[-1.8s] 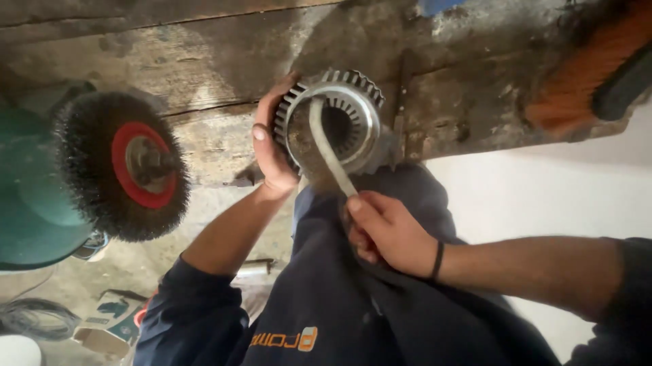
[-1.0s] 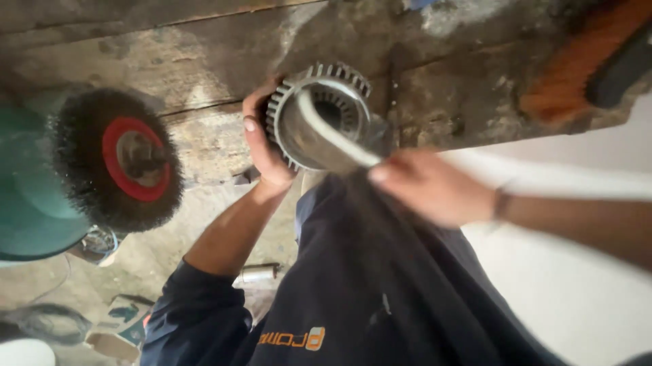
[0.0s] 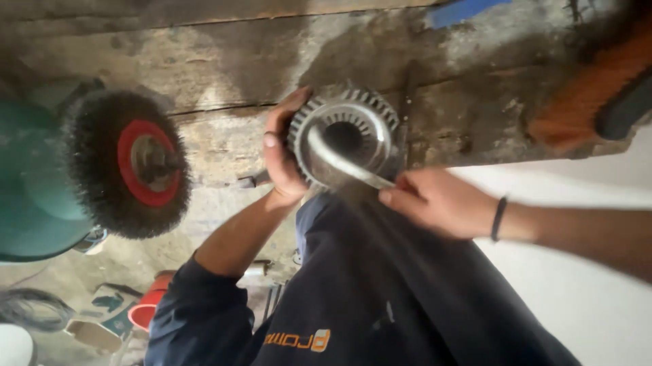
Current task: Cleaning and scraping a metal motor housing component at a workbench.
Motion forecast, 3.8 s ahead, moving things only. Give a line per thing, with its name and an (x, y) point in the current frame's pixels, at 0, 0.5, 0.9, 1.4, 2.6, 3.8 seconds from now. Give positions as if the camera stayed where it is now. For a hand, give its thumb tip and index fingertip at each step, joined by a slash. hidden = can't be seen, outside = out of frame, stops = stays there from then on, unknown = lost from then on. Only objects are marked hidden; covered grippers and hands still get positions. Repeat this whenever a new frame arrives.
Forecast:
finned metal motor housing: (343, 137) (348, 136) (345, 130) (351, 135) (386, 111) (313, 122)
red-handled wire brush: (375, 182) (398, 175) (364, 181) (365, 188) (505, 133) (461, 100)
left hand: (268, 138)/(301, 105) (283, 139)/(306, 105) (277, 140)/(296, 110) (285, 146)/(304, 111) (361, 100)/(350, 60) (299, 129)/(302, 106)
right hand: (384, 197)/(404, 208) (417, 187)/(451, 195) (374, 199)/(379, 221) (371, 220)/(375, 238) (497, 168)/(504, 166) (392, 135)/(379, 127)

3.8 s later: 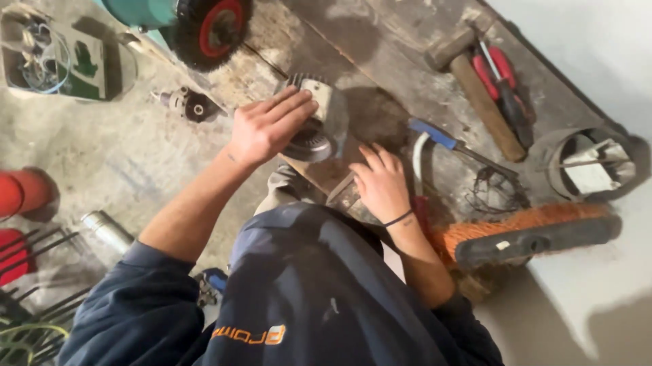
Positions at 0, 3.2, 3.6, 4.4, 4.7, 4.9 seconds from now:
finned metal motor housing: (311, 117) (290, 132) (292, 134) (296, 134) stops
thin dark-handled scraper knife: (346, 183) (289, 170) (266, 166) stops
left hand: (298, 114)/(311, 99) (300, 107)/(296, 107) (300, 107)/(297, 108) (294, 108)/(297, 101) (290, 107)/(296, 95) (288, 107)/(295, 94)
right hand: (358, 178)/(353, 165) (273, 184)/(285, 165) (268, 184)/(280, 165) (270, 185)/(281, 167) (277, 183)/(287, 164) (270, 186)/(282, 168)

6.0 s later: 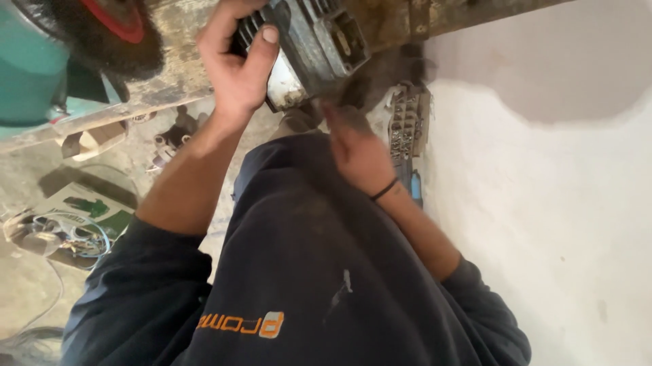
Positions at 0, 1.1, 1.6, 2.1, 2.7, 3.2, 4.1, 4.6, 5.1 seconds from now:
finned metal motor housing: (306, 49) (310, 57) (315, 59) (318, 59) (323, 60) (320, 67) (325, 64) stops
thin dark-handled scraper knife: (322, 112) (321, 129) (340, 118) (339, 115) (321, 119) (340, 122) (336, 122) (331, 123) (351, 119)
left hand: (268, 34)/(261, 10) (274, 34)/(268, 11) (278, 35)/(273, 6) (282, 39)/(275, 4) (281, 42)/(276, 6) (281, 43)/(277, 6) (282, 45)/(278, 8) (286, 43)/(283, 6) (287, 45)/(284, 8)
right hand: (335, 136)/(329, 103) (329, 143)/(323, 110) (343, 141)/(334, 114) (340, 146)/(332, 115) (341, 145)/(332, 121) (345, 145)/(336, 110) (344, 143)/(338, 117) (349, 147)/(342, 123) (358, 147)/(353, 109)

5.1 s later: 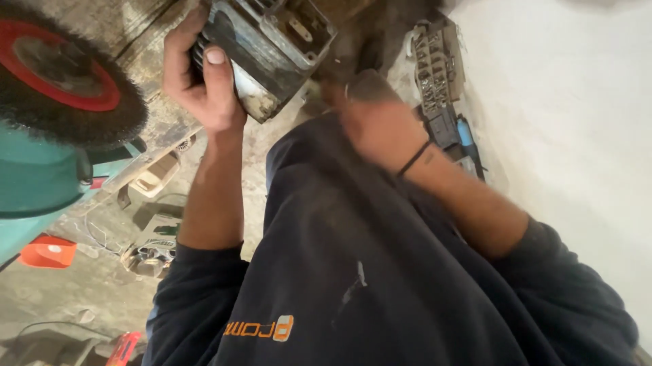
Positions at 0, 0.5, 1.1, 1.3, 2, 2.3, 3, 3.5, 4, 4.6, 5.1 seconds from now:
finned metal motor housing: (268, 55) (266, 61) (262, 54) (266, 53) (270, 53) (272, 52) (269, 53) (284, 61) (264, 58) stops
thin dark-handled scraper knife: (324, 96) (327, 85) (329, 95) (320, 82) (339, 72) (347, 68) (307, 100) (334, 99) (346, 79) (355, 63) (354, 76)
left hand: (214, 58)/(202, 21) (215, 57)/(201, 19) (213, 49)/(200, 18) (220, 30)/(209, 12) (236, 10)/(224, 10) (234, 9)/(221, 11) (222, 16)/(217, 23) (232, 26)/(228, 39) (213, 51)/(221, 49) (191, 58)/(216, 57) (192, 58)/(215, 62)
right hand: (343, 121)/(323, 85) (348, 119)/(328, 88) (348, 121)/(334, 83) (342, 124)/(325, 81) (351, 116)/(345, 94) (354, 108)/(353, 88) (333, 117)/(327, 95) (356, 126)/(347, 100) (364, 113)/(354, 88) (373, 99)/(364, 82) (369, 104)/(359, 80)

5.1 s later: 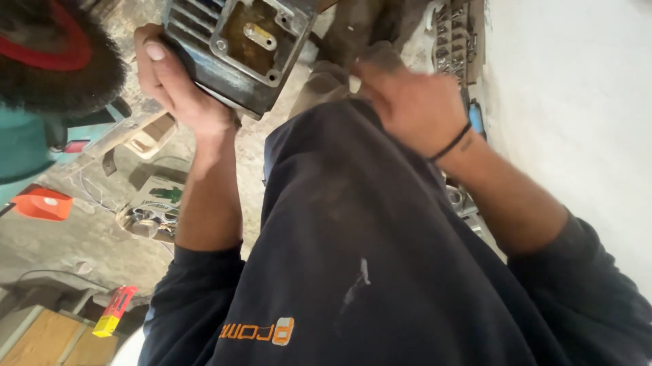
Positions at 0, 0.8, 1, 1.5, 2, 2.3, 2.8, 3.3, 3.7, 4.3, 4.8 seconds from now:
finned metal motor housing: (240, 51) (250, 43) (256, 39) (257, 34) (258, 32) (268, 24) (276, 22) (283, 21) (283, 20) (274, 22) (249, 22)
thin dark-handled scraper knife: (346, 69) (324, 86) (319, 90) (321, 90) (322, 82) (328, 75) (333, 68) (324, 85) (329, 71) (338, 46) (419, 73)
left hand: (152, 49)/(185, 50) (145, 51)/(180, 53) (146, 44)/(178, 45) (141, 44)/(174, 47) (140, 41)/(174, 42) (143, 6)/(174, 20) outside/(176, 16) outside/(173, 11) (144, 0)/(175, 15) outside/(176, 12) (223, 74)/outside
right hand: (361, 104)/(353, 74) (353, 109)/(340, 66) (353, 111)/(341, 69) (349, 117)/(345, 69) (370, 102)/(355, 67) (357, 98)/(344, 50) (370, 92)/(350, 58) (355, 94)/(344, 66) (368, 88)/(351, 53) (352, 83)/(343, 50) (437, 101)/(436, 76)

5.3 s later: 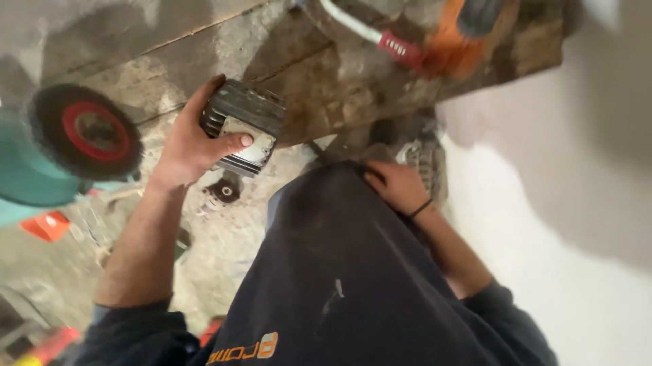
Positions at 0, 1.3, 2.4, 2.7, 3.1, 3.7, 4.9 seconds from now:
finned metal motor housing: (242, 126) hidden outside (163, 5) stops
red-handled wire brush: (375, 37) (375, 37) (375, 37) (375, 37) (375, 37) (343, 7) outside
thin dark-handled scraper knife: (354, 167) (383, 135) (346, 124) (256, 157) (252, 188) (279, 210) (268, 221)
right hand: (368, 179)/(368, 168) (394, 151)/(397, 133) (357, 140)/(356, 119) (265, 169)/(245, 129) (288, 107)/(279, 77) (306, 69)/(298, 37) outside

